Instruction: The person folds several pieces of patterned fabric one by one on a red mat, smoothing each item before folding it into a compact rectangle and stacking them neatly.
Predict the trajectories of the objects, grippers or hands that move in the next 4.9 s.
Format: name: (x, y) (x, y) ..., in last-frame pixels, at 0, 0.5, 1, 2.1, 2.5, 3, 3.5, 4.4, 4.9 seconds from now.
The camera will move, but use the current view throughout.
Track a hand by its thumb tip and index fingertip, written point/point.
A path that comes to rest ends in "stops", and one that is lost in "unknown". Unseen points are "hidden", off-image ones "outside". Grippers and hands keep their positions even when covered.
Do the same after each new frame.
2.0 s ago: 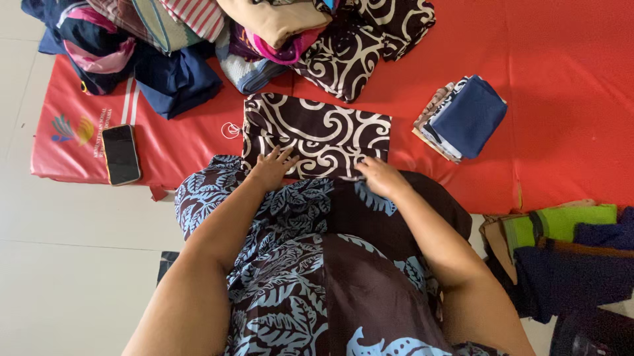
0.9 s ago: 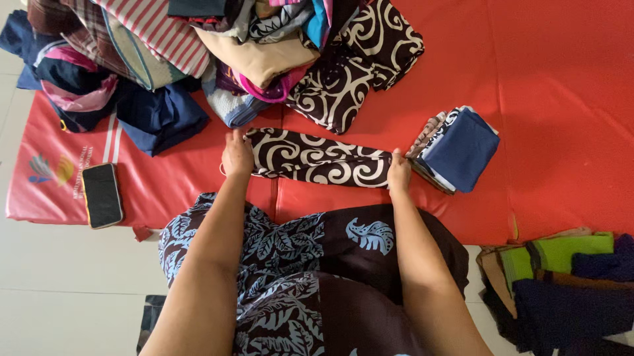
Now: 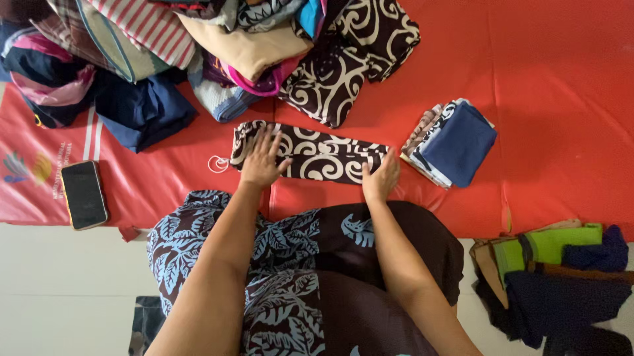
brown cloth with cream swirls: (312, 154) (326, 154) (296, 147) (289, 153) (389, 162) (463, 148) (458, 149) (439, 147) (439, 147)
turquoise cloth with pink roses: (310, 15) (310, 15) (310, 15) (310, 15) (310, 15) (310, 15) (310, 15) (310, 15) (292, 14)
plain dark brown cloth: hidden hidden hidden (341, 2) (341, 2) (341, 2) (341, 2) (341, 2) (337, 26)
left hand: (292, 160)/(280, 131) (350, 170)/(341, 148) (252, 127)/(259, 121) (280, 146)/(291, 153) (366, 164)/(370, 146) (427, 153)/(430, 126) (428, 171)/(437, 153) (321, 74)/(305, 42) (293, 52)/(271, 38)
right hand: (363, 162)/(394, 146) (387, 160)/(391, 146) (277, 142)/(285, 123) (306, 173)/(305, 164) (403, 174)/(424, 159) (457, 164)/(484, 155) (435, 160)/(448, 145) (331, 71)/(338, 50) (308, 72)/(305, 57)

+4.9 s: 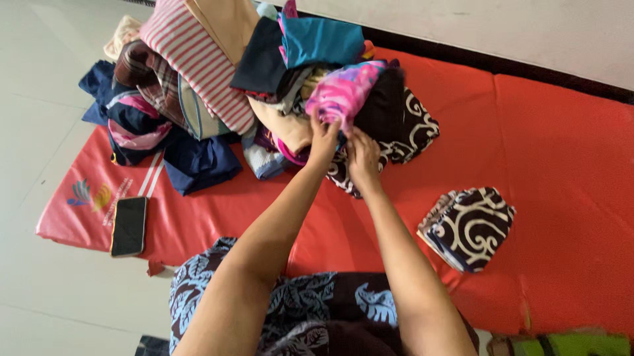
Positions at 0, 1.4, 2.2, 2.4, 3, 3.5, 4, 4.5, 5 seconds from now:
turquoise cloth with pink roses: (343, 93) (313, 225) (323, 223) (323, 225) (326, 232) (332, 216) (335, 215) (323, 222) (335, 187)
plain dark brown cloth: (382, 109) (417, 204) stops
left hand: (337, 122)/(318, 107) (327, 192)/(326, 190) (275, 258)/(291, 233) (275, 241)/(286, 233) (272, 217)/(277, 209) (283, 227)/(278, 200) (317, 271)/(321, 233) (323, 222)/(328, 217) (267, 162)/(276, 155)
right hand: (350, 142)/(349, 129) (326, 244)/(335, 222) (367, 261)/(355, 244) (362, 256)/(362, 251) (374, 244)/(376, 235) (353, 240)/(358, 224) (351, 263)/(346, 254) (358, 246)/(363, 227) (425, 206)/(431, 197)

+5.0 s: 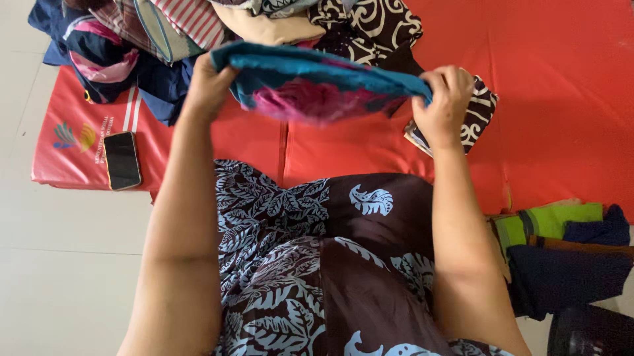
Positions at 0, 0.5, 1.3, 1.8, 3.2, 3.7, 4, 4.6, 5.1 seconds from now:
turquoise cloth with pink roses: (319, 84) (321, 129) (323, 125) (320, 128) (317, 138) (317, 148) (314, 144) (313, 141) (357, 128)
left hand: (243, 65)/(251, 56) (251, 166)/(258, 158) (246, 133)/(242, 133) (248, 143)/(242, 141) (256, 144)/(270, 130) (309, 161)/(300, 134) (284, 151)/(269, 125) (249, 144)/(229, 128) (345, 130)/(343, 96)
right hand: (416, 95)/(421, 83) (384, 174)/(379, 166) (393, 132)/(398, 131) (346, 161)/(349, 136) (384, 151)/(362, 137) (317, 152)/(322, 130) (346, 141)/(364, 119) (285, 163)/(303, 127) (357, 144)/(357, 137)

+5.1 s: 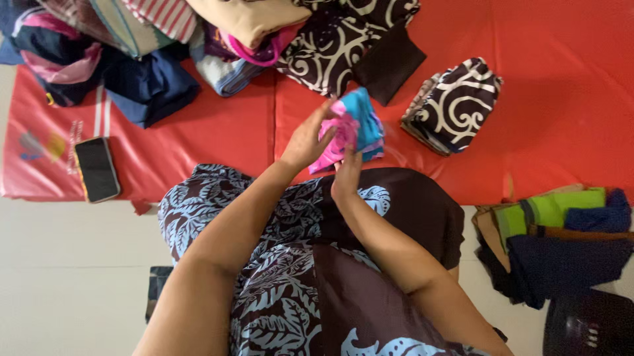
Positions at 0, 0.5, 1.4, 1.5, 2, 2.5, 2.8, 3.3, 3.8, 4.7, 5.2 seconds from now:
turquoise cloth with pink roses: (349, 131) (353, 136) (508, 105) (514, 105) (483, 101) (477, 101) (481, 98) stops
plain dark brown cloth: (389, 65) (389, 65) (389, 65) (389, 65) (389, 65) (389, 65) (389, 65) (394, 86) (371, 113) (347, 119) (334, 155)
left hand: (337, 133)/(333, 98) (334, 166)/(335, 140) (453, 110)/(460, 81) (457, 114)/(469, 83) (436, 137)/(440, 119) (436, 140)/(441, 119) (431, 129)/(438, 109) (370, 107)/(370, 96) (345, 131)/(340, 121) (281, 107)/(284, 107) (317, 152)/(318, 148)
right hand: (350, 145)/(350, 137) (352, 149)/(373, 146) (492, 118)/(526, 108) (498, 112)/(538, 101) (448, 117)/(466, 104) (447, 108)/(467, 94) (449, 104)/(470, 90) (384, 102)/(411, 91) (360, 131)/(364, 126) (406, 125)/(399, 118) (327, 177)/(334, 152)

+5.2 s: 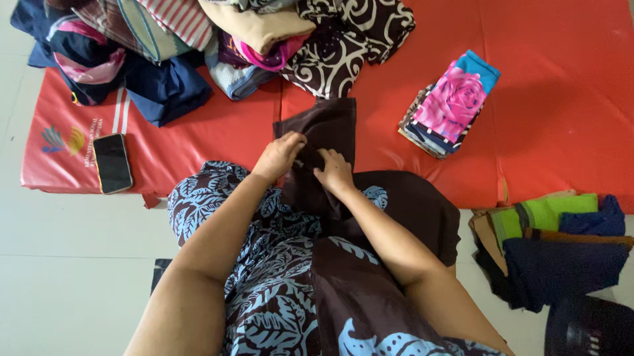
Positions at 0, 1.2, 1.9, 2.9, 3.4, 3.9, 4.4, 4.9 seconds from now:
plain dark brown cloth: (319, 148) (303, 139) (313, 124) (305, 135) (304, 131) (304, 132) stops
left hand: (301, 144)/(301, 140) (211, 155)/(213, 152) (224, 108)/(216, 84) (208, 127)/(204, 123) (210, 129)/(205, 124) (207, 150)/(205, 152) (255, 179)/(264, 144) (234, 158)/(234, 156)
right hand: (313, 171)/(320, 146) (387, 182)/(386, 173) (412, 112)/(414, 108) (403, 124)/(409, 121) (398, 125)/(400, 120) (393, 151)/(402, 133) (387, 170)/(370, 145) (392, 165)/(389, 159)

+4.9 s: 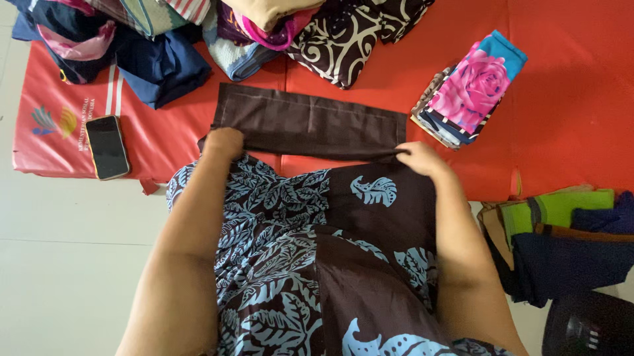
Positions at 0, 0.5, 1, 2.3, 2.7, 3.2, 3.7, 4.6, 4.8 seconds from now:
plain dark brown cloth: (310, 125) (326, 120) (324, 120) (321, 131) (318, 131) (317, 133) (319, 127) (314, 132) (319, 136)
left hand: (237, 145)/(238, 143) (232, 78)/(229, 72) (322, 132)/(322, 107) (239, 105)/(232, 81) (263, 143)/(272, 129) (257, 131)/(266, 121) (287, 132)/(287, 111) (339, 126)/(326, 98) (351, 119)/(332, 102)
right hand: (401, 156)/(397, 150) (422, 119)/(431, 115) (318, 132)/(319, 108) (406, 121)/(414, 104) (369, 151)/(376, 135) (384, 132)/(379, 120) (353, 132)/(349, 114) (400, 138)/(426, 132) (407, 139)/(420, 138)

